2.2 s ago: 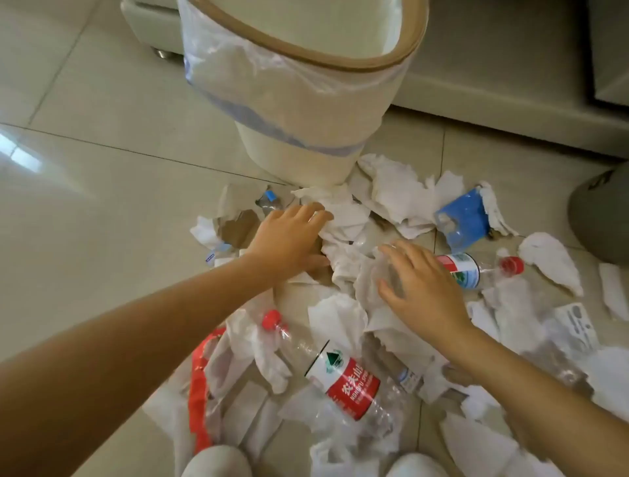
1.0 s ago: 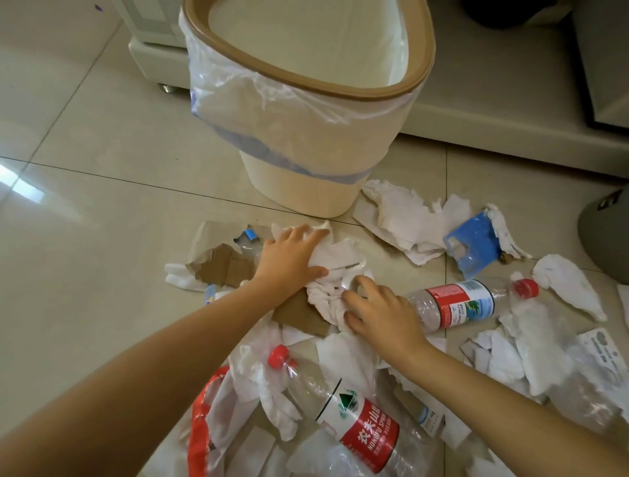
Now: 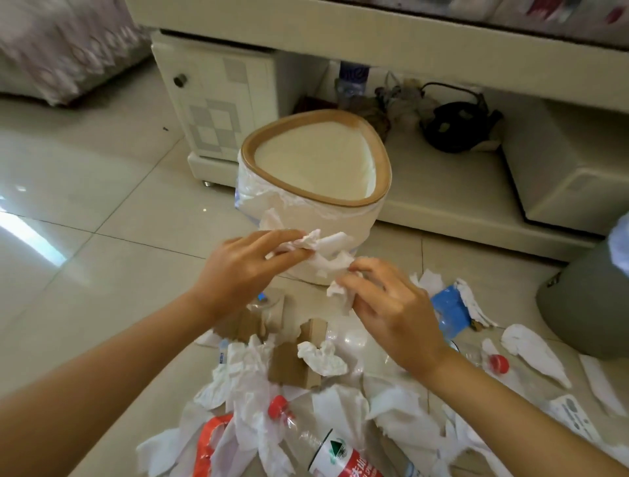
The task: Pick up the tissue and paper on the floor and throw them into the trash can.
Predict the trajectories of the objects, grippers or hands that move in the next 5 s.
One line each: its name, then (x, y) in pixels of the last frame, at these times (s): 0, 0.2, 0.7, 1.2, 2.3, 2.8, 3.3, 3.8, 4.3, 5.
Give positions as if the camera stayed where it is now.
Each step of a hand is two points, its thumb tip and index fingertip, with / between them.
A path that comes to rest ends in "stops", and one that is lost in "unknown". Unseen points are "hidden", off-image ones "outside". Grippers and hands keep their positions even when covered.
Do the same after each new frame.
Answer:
crumpled white tissue bunch: (326, 253) (326, 189) (324, 136) hidden hidden hidden hidden hidden hidden hidden
white tissues with blue packaging: (437, 300) (437, 300) (437, 300) (437, 300) (411, 290) (392, 295) (391, 298) (386, 270) (337, 125) (325, 141)
left hand: (283, 255)/(307, 247) (279, 205)/(301, 186) (304, 166)/(317, 153) (348, 188)/(346, 170) (386, 311)/(389, 287) (349, 311)/(375, 284) (330, 302)/(371, 288) (338, 282)/(373, 271) (311, 153)/(327, 134) (311, 163)/(305, 167)
right hand: (351, 289)/(342, 277) (355, 205)/(352, 188) (329, 134)/(324, 114) (355, 190)/(358, 165) (418, 317)/(424, 288) (389, 321)/(395, 282) (418, 307)/(407, 297) (423, 281)/(419, 261) (367, 153)/(361, 137) (345, 169)/(340, 160)

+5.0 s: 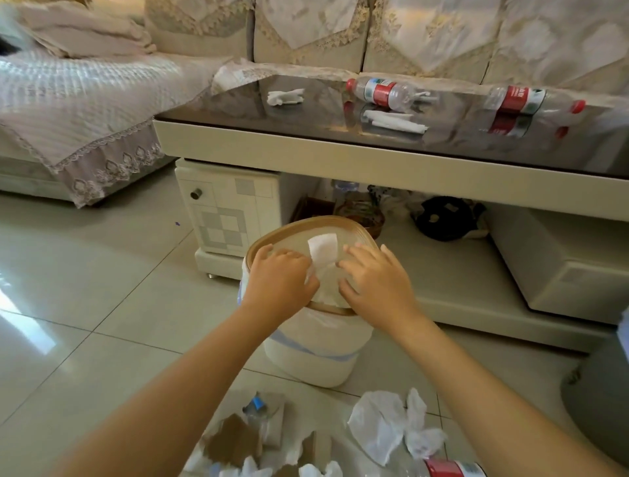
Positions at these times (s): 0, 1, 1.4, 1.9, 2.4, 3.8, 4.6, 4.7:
small white tissue wad: (492, 398) (492, 398) (492, 398) (486, 390) (538, 404) (469, 413) (401, 289) (366, 256)
left hand: (311, 271)/(305, 272) (372, 470)/(396, 404) (383, 444)/(440, 414) (381, 435)/(406, 417) (414, 430)/(448, 406) (375, 425)/(431, 396) (342, 310)/(368, 276) (314, 274)/(335, 244)
right hand: (343, 276)/(338, 266) (456, 437)/(450, 407) (474, 455)/(469, 414) (476, 425)/(469, 389) (533, 441)/(520, 405) (494, 465)/(479, 431) (432, 289)/(413, 274) (404, 254)/(384, 245)

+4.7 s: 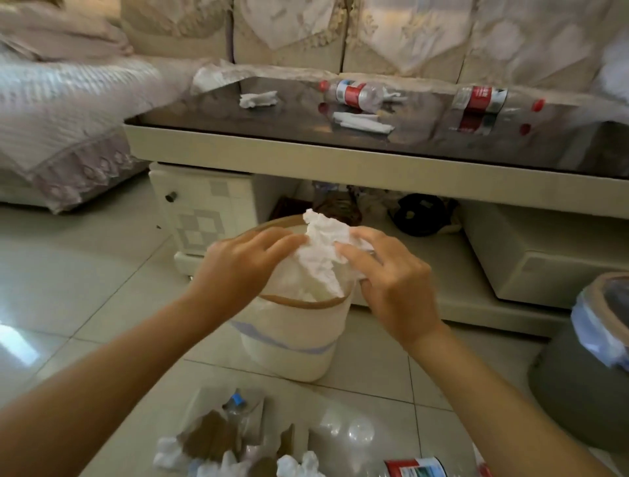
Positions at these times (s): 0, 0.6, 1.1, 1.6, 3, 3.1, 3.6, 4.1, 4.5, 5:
torn cardboard blister pack with blue tab: (222, 425) (222, 425) (222, 425) (222, 425) (226, 428) (237, 431) (240, 438) (238, 437) (238, 400) (260, 278)
brown cardboard scrap with crumpled tissue: (290, 459) (290, 459) (290, 459) (290, 459) (290, 459) (290, 459) (290, 454) (303, 441) (314, 407) (326, 289)
left hand: (279, 271)/(298, 241) (289, 261)/(297, 231) (225, 412)/(238, 368) (211, 441)/(252, 388) (222, 433)/(242, 397) (210, 434)/(247, 407) (204, 437)/(253, 429) (198, 438)/(249, 430) (190, 410)/(240, 394) (235, 285)/(260, 268)
right hand: (359, 249)/(342, 241) (293, 272)/(288, 261) (267, 391)/(259, 362) outside/(271, 442) outside/(281, 455) outside/(277, 441) outside/(271, 446) (296, 473)/(269, 448) (293, 451)/(270, 427) (296, 325)/(286, 295)

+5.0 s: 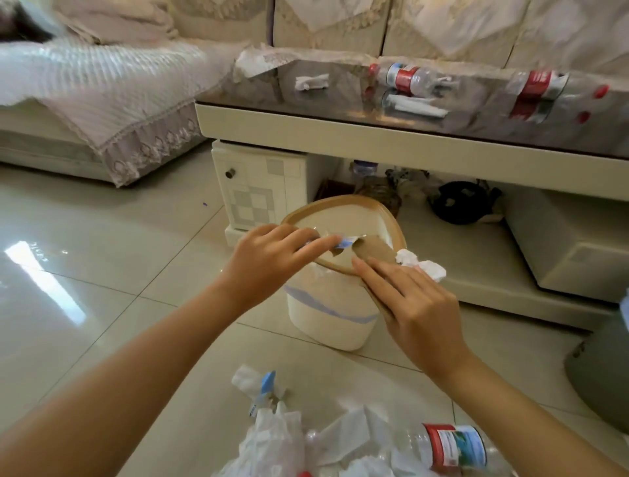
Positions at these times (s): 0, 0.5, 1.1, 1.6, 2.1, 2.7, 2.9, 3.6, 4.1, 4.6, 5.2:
brown cardboard scrap with crumpled tissue: (388, 259) (380, 235) hidden hidden hidden hidden hidden hidden hidden hidden hidden
white tissues with blue scrap: (270, 428) (270, 428) (270, 428) (270, 428) (277, 427) (295, 430) (296, 428) (301, 386) (315, 321) (346, 184) (330, 245)
white tissue sheets: (356, 443) (356, 443) (356, 443) (356, 443) (356, 443) (334, 436) (335, 437) (339, 426) (363, 348) (382, 227) (349, 246)
left hand: (308, 249)/(334, 234) (324, 239)/(353, 207) (301, 280)/(309, 256) (263, 409)/(275, 369) (279, 441)/(291, 401) (267, 416)/(296, 405) (271, 409)/(297, 399) (272, 365)/(302, 355) (287, 307)/(313, 303) (321, 200)/(347, 189) (318, 242)/(325, 225)
right hand: (368, 284)/(359, 257) (360, 257)/(349, 233) (326, 294)/(323, 262) (324, 441)/(312, 402) (338, 472)/(325, 434) outside/(331, 437) (365, 473)/(343, 450) (365, 429)/(357, 431) (380, 344)/(372, 341) (389, 206)/(392, 206) (355, 220)/(341, 211)

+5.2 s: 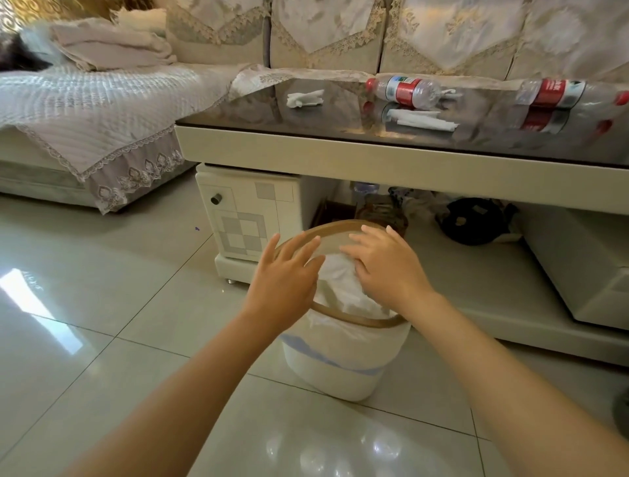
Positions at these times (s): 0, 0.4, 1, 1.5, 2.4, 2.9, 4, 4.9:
white tissues with red strip: outside outside outside outside outside outside outside (358, 298)
left hand: (313, 280)/(321, 258) (313, 356)/(317, 319) outside outside outside outside outside (350, 276)/(359, 240)
right hand: (356, 253)/(340, 241) (347, 340)/(337, 310) outside outside outside outside outside (348, 285)/(344, 256)

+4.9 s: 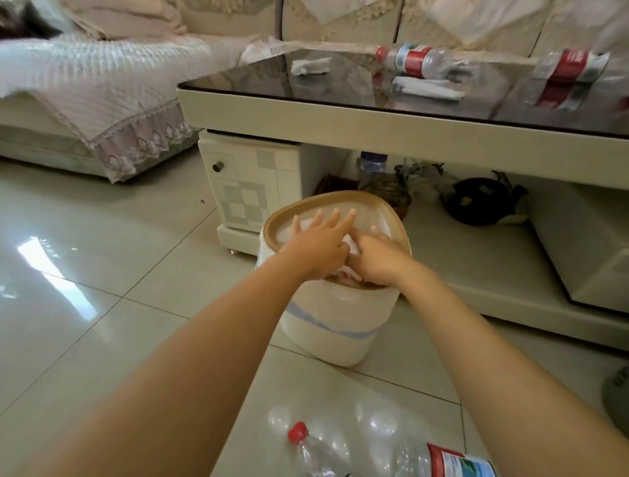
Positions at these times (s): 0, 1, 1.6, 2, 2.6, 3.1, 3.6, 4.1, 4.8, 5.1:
folded white paper tissues: outside outside outside outside outside outside outside outside (340, 251) (321, 242)
torn white tissue bunch: outside outside outside outside outside outside outside (515, 464) (392, 217) (353, 207)
left hand: (343, 242)/(354, 208) (408, 471)/(430, 425) outside outside outside outside outside (365, 466)/(400, 447) (323, 226)/(342, 204) (315, 229)/(321, 198)
right hand: (340, 251)/(339, 224) outside outside outside outside outside outside outside (375, 247)/(365, 245) (338, 238)/(330, 225)

